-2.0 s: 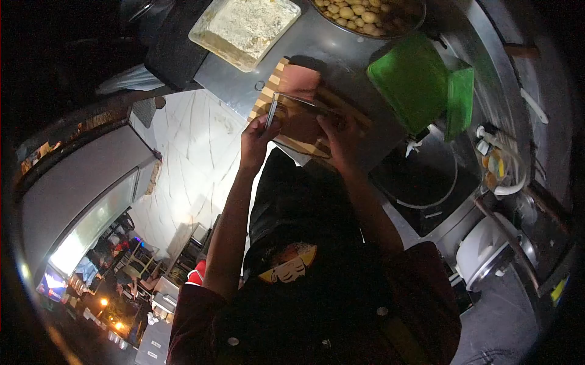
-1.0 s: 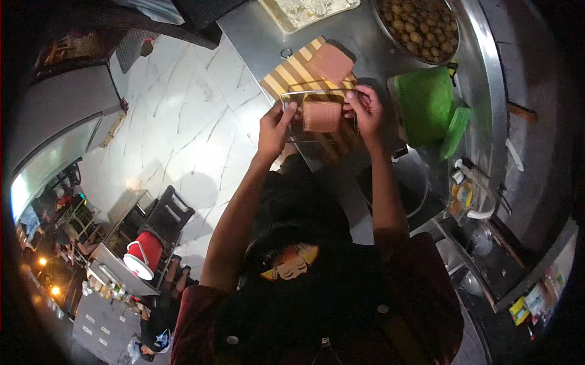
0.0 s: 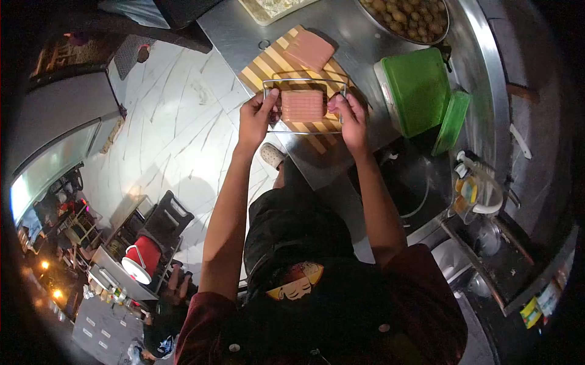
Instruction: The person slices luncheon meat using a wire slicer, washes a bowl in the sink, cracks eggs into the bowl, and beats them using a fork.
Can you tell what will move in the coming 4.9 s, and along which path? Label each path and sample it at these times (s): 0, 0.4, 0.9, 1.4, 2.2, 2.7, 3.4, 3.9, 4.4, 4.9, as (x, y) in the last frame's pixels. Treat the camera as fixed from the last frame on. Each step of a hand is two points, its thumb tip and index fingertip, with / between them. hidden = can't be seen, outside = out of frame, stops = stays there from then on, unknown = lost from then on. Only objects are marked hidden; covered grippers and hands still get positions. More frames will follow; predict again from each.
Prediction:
left hand: (274, 91)/(277, 108) (252, 77)/(259, 95) (267, 79)/(267, 103) (266, 81)/(269, 104) (277, 66)/(266, 63) (280, 67)/(269, 64) (278, 74)/(272, 76) (276, 69)/(269, 81) (267, 65)/(265, 64) (264, 67)/(259, 65)
right hand: (340, 97)/(332, 102) (347, 84)/(339, 93) (339, 84)/(336, 97) (336, 84)/(333, 94) (345, 65)/(349, 65) (341, 66)/(347, 66) (340, 71)/(342, 73) (338, 69)/(340, 79) (338, 70)/(344, 72) (337, 70)/(344, 70)

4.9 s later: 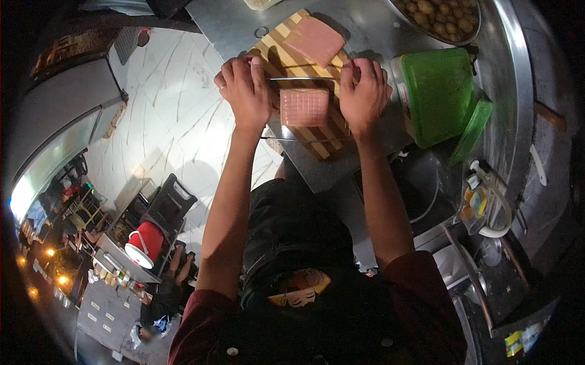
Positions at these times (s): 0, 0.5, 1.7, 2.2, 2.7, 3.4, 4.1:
metal wire slicer: (305, 109) (305, 109) (300, 108) (300, 107) (302, 102) (322, 130) (313, 115)
pink luncheon meat block: (304, 108) (304, 108) (304, 108) (304, 108) (313, 103) (323, 124) (317, 114)
left hand: (257, 62)/(253, 60) (262, 62)/(257, 59) (255, 71)/(245, 59) (299, 135)/(296, 94) (304, 115)/(305, 84) (317, 147)/(308, 116) (250, 102)/(284, 117)
right hand: (347, 66)/(355, 66) (348, 65)/(355, 65) (365, 60)/(369, 53) (348, 124)/(354, 101) (319, 124)/(340, 75) (373, 121)/(369, 114) (329, 119)/(352, 103)

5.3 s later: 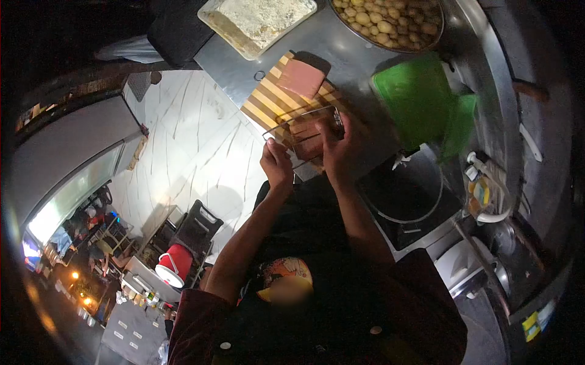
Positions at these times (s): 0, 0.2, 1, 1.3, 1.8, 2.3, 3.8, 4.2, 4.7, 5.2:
metal wire slicer: (305, 139) (307, 135) (306, 136) (304, 139) (318, 142) (202, 110) (221, 139) (270, 131) (298, 124) (298, 121)
pink luncheon meat block: (309, 138) (312, 137) (314, 137) (320, 139) (320, 139) (316, 132) (272, 12) stops
pink luncheon meat block: (302, 78) (302, 78) (302, 78) (302, 78) (302, 78) (302, 78) (298, 86) (296, 129) (299, 122) (299, 122)
left hand: (269, 139)/(283, 148) (270, 139)/(286, 150) (269, 138)/(284, 150) (265, 140)/(280, 152) (292, 154)/(292, 152) (181, 134)/(186, 134) (197, 161)/(199, 162) (236, 140)/(239, 138) (262, 125)/(268, 122) (265, 132)/(272, 122)
right hand: (319, 124)/(339, 112) (320, 126)/(345, 109) (320, 141)/(345, 121) (340, 134)/(342, 126) (366, 138)/(365, 127) (316, 140)/(301, 121) (290, 102)/(305, 71) (309, 137)/(318, 114) (329, 133)/(330, 128) (329, 130)/(328, 123)

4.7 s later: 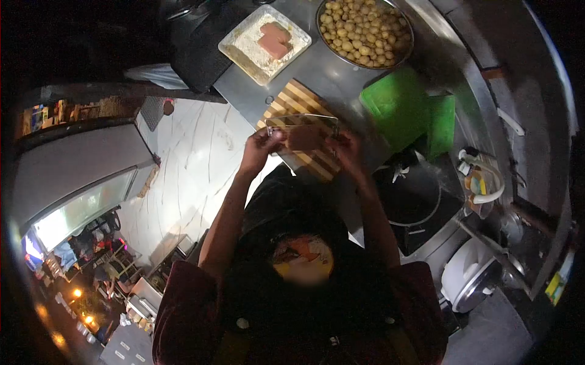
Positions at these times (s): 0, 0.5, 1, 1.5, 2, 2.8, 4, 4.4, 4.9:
left hand: (274, 134)/(279, 133) (277, 139)/(282, 133) (281, 145)/(282, 141) (284, 146)/(283, 141) (284, 145)/(282, 139) (266, 139)/(277, 140) (272, 137)/(277, 141) (270, 136)/(276, 141) (274, 102)/(272, 103)
right hand: (328, 140)/(329, 137) (328, 134)/(327, 129) (323, 133)/(327, 126) (324, 134)/(328, 127) (324, 132)/(338, 116) (332, 124)/(335, 118) (331, 128)/(329, 128) (330, 129)/(330, 131) (331, 107)/(338, 107)

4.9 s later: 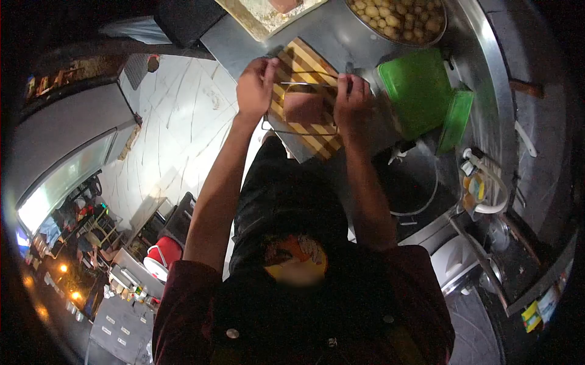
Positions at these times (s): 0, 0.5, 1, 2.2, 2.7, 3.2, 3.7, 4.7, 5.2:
metal wire slicer: (304, 109) (304, 108) (304, 107) (305, 107) (315, 110) (317, 111) (308, 126) (302, 116) (307, 116)
pink luncheon meat block: (303, 108) (303, 108) (303, 108) (303, 108) (317, 111) (315, 107) (301, 126) (300, 119) (304, 121)
left hand: (274, 62)/(269, 63) (285, 62)/(278, 68) (286, 63)/(279, 68) (271, 79)/(266, 69) (315, 126)/(320, 95) (321, 127)/(331, 109) (308, 111)/(312, 116) (296, 112)/(279, 109) (293, 112)/(281, 114)
right hand: (343, 77)/(351, 78) (343, 79)/(347, 80) (339, 77)/(340, 77) (346, 93)/(351, 84) (328, 140)/(337, 132) (333, 143)/(335, 128) (345, 118)/(348, 110) (315, 112)/(340, 111) (325, 114)/(343, 102)

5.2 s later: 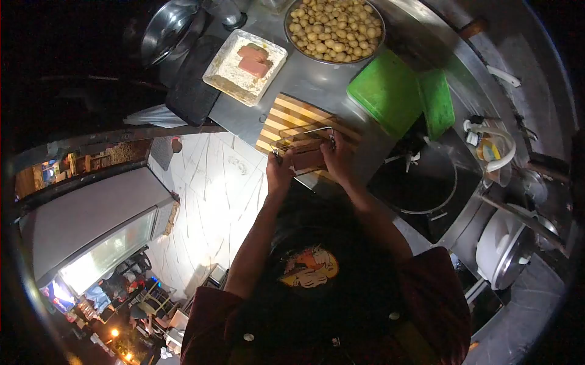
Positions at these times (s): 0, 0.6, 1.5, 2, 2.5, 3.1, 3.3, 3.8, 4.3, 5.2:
metal wire slicer: (305, 151) (308, 155) (307, 151) (398, 173) (393, 224) (395, 183) (395, 180) (438, 236) (510, 208) hidden
pink luncheon meat block: (307, 157) (309, 158) (309, 155) (314, 162) (315, 159) (308, 155) (309, 155) (312, 156) (335, 166) (322, 158)
left hand: (292, 152)/(285, 157) (296, 162)/(286, 162) (302, 164)/(289, 157) (313, 171)/(306, 143) (322, 167)/(317, 159) (324, 168)/(320, 156) (314, 168)/(318, 149) (314, 136)/(306, 109) (368, 182)/(365, 152) (345, 192)/(331, 166)
right hand: (318, 145)/(330, 130) (320, 153)/(333, 132) (328, 154)/(335, 134) (390, 180)/(392, 171) (392, 252)/(397, 246) (381, 203)/(389, 201) (381, 201)/(387, 199) (423, 260)/(424, 259) (505, 232)/(505, 226) (531, 183)/(538, 184)

